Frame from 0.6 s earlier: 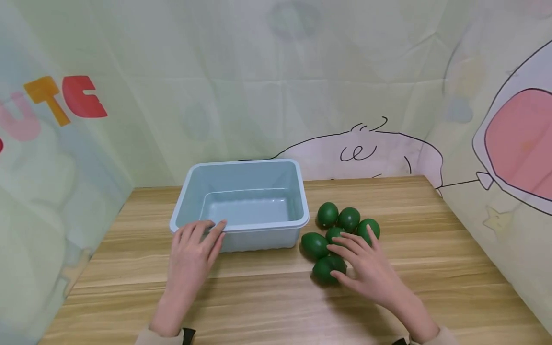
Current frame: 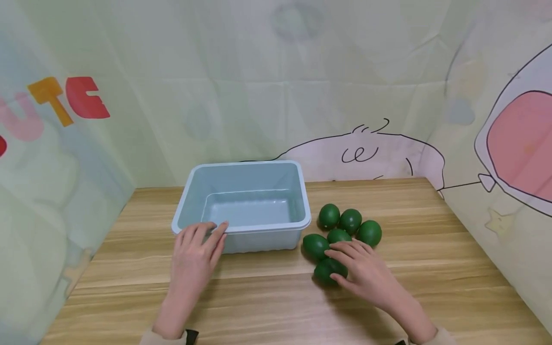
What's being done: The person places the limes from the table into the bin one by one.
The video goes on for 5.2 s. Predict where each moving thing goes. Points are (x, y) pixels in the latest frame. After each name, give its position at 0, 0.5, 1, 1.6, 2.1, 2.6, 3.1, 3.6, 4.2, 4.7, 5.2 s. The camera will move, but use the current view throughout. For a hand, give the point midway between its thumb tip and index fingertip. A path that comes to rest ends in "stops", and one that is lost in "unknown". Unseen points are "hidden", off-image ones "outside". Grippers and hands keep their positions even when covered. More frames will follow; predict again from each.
green lime: (329, 272) (329, 272) (329, 274) (329, 273) (328, 274) (328, 273) (329, 275) (330, 274) (332, 271) (333, 266) (335, 262)
right hand: (317, 263) (313, 265) (313, 271) (312, 271) (313, 272) (312, 273) (314, 273) (315, 272) (317, 271) (318, 267) (319, 262)

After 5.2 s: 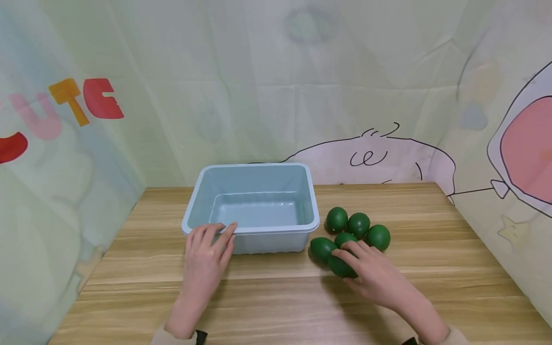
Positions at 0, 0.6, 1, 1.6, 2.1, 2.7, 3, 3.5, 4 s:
green lime: (343, 265) (343, 258) (342, 256) (340, 250) (340, 244) (336, 236) (333, 232) (327, 226) (319, 218)
right hand: (327, 265) (327, 258) (325, 255) (324, 250) (324, 243) (322, 237) (318, 233) (311, 228) (304, 219)

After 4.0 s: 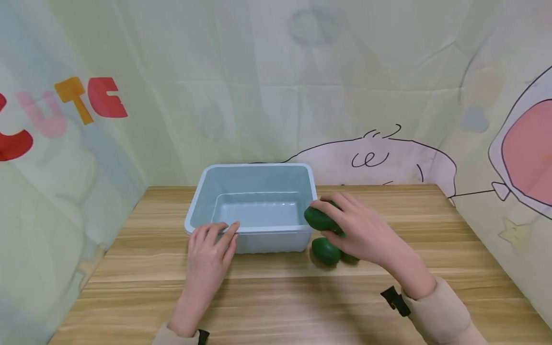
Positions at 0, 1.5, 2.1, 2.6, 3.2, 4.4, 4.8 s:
green lime: (322, 218) (296, 198) (284, 194) (272, 197) (270, 192) (263, 202) (253, 229)
right hand: (306, 218) (286, 195) (276, 190) (268, 191) (263, 188) (256, 197) (257, 193)

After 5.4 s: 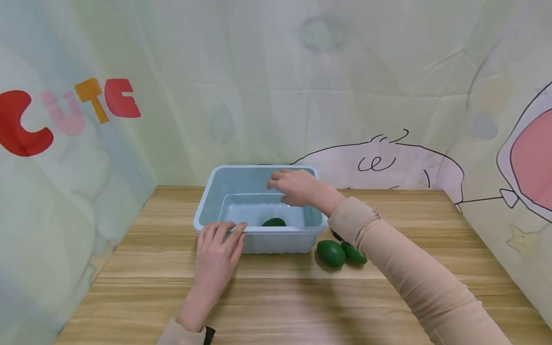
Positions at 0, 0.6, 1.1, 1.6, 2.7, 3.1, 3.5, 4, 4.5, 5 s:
right hand: (265, 195) (268, 193) (272, 194) (278, 198) (284, 202) (286, 202) (289, 206) (293, 211) (293, 218) (294, 226)

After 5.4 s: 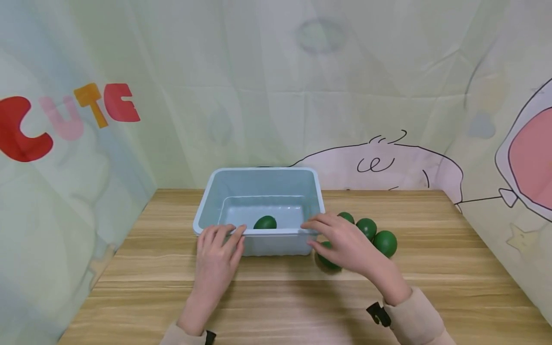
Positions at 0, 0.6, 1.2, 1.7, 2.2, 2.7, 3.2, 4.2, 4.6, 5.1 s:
right hand: (294, 235) (301, 242) (308, 250) (312, 253) (311, 255) (311, 257) (310, 257) (310, 259) stops

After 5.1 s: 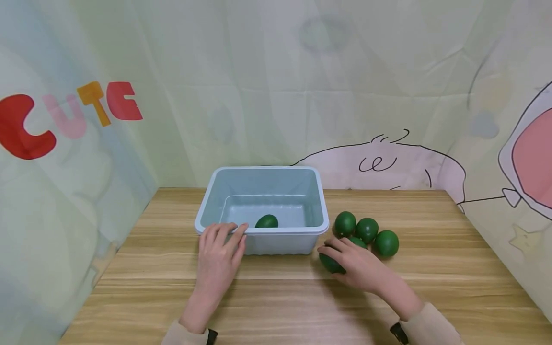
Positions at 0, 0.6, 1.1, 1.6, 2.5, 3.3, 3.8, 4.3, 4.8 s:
green lime: (333, 261) (337, 264) (338, 265) (339, 265) (337, 263) (335, 256) (332, 248) (330, 240) (326, 233)
right hand: (314, 261) (317, 266) (319, 267) (321, 267) (319, 267) (316, 259) (314, 252) (311, 245) (308, 237)

